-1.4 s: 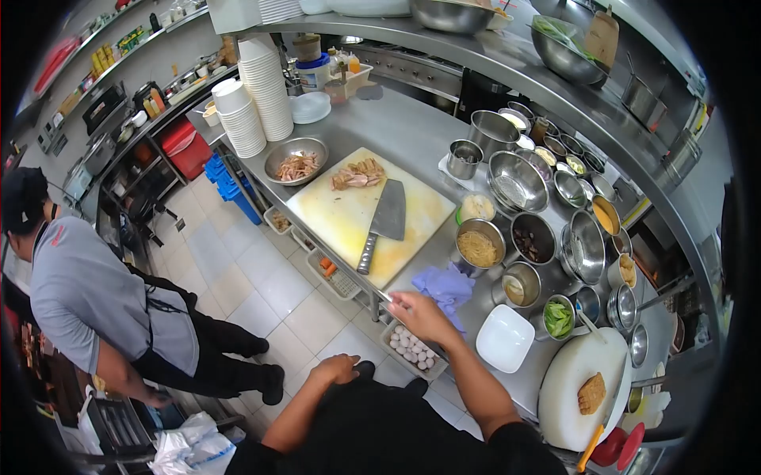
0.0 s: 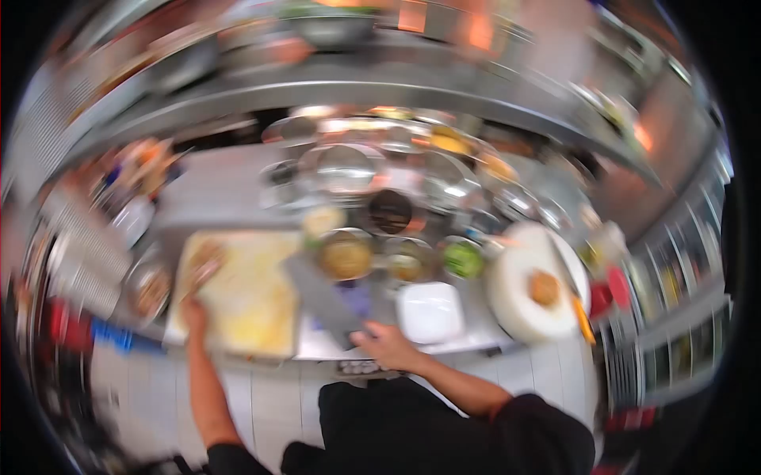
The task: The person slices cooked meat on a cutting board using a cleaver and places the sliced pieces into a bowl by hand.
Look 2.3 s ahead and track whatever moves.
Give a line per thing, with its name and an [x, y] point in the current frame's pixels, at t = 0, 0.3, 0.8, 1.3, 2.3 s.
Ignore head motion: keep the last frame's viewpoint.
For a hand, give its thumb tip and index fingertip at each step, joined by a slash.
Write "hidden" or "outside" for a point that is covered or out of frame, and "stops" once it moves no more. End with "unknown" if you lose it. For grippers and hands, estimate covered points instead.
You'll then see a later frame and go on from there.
steel cleaver: [326, 302] [353, 291] [356, 275] [476, 321] [601, 368]
left hand: [196, 299]/[193, 293] [192, 304]/[189, 309] [194, 386]/[194, 371] [280, 355]/[277, 354] [546, 297]/[559, 272]
right hand: [357, 336]/[364, 339] [372, 324]/[369, 322] [366, 316]/[363, 313] [454, 361]/[445, 360] [582, 389]/[571, 395]

